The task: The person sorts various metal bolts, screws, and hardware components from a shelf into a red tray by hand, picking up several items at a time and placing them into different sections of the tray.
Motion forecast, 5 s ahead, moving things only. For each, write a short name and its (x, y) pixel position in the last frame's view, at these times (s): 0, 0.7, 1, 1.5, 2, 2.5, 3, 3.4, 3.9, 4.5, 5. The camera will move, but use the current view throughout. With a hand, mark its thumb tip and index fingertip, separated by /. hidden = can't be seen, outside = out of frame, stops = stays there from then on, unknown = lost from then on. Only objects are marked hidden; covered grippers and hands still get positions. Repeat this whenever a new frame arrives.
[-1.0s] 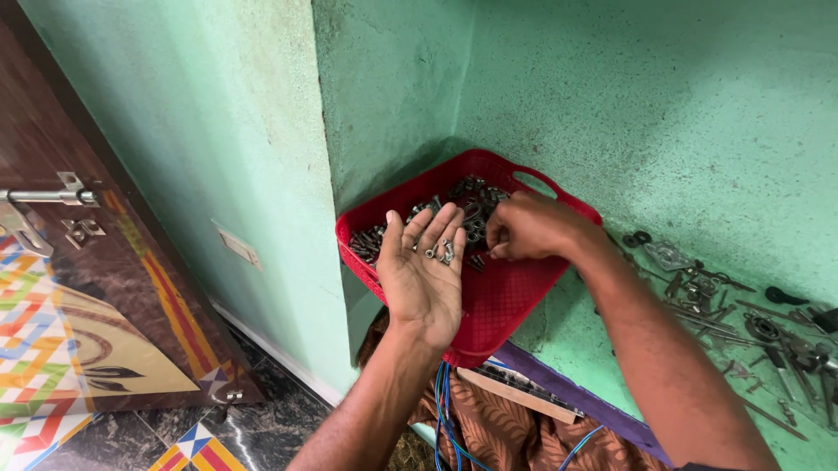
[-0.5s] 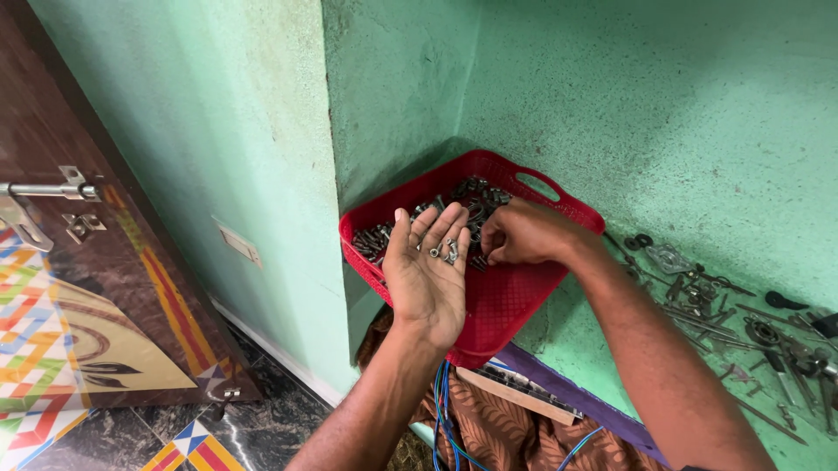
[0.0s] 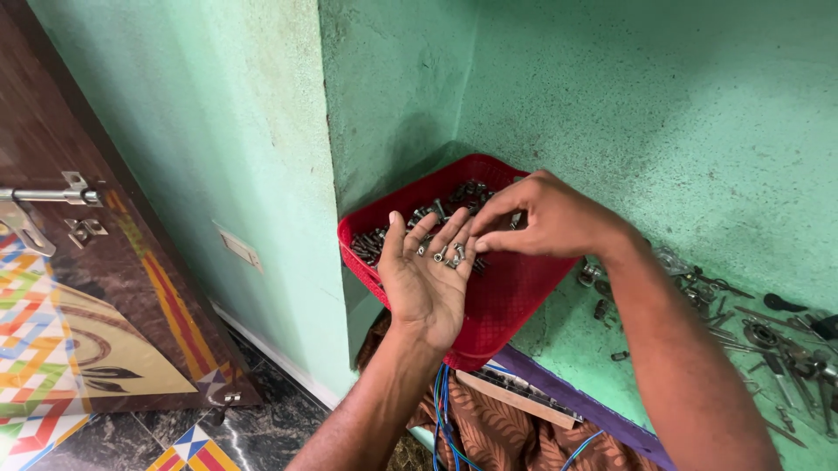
right hand: (486, 251)/(472, 232) (472, 258)/(460, 249) (501, 243)/(485, 239) (511, 262)/(497, 258) (519, 254)/(505, 252) (506, 264)/(503, 253) (496, 255)/(495, 247) (492, 253)/(488, 250) (478, 283)/(484, 250) (473, 277)/(474, 254) (490, 228)/(490, 226)

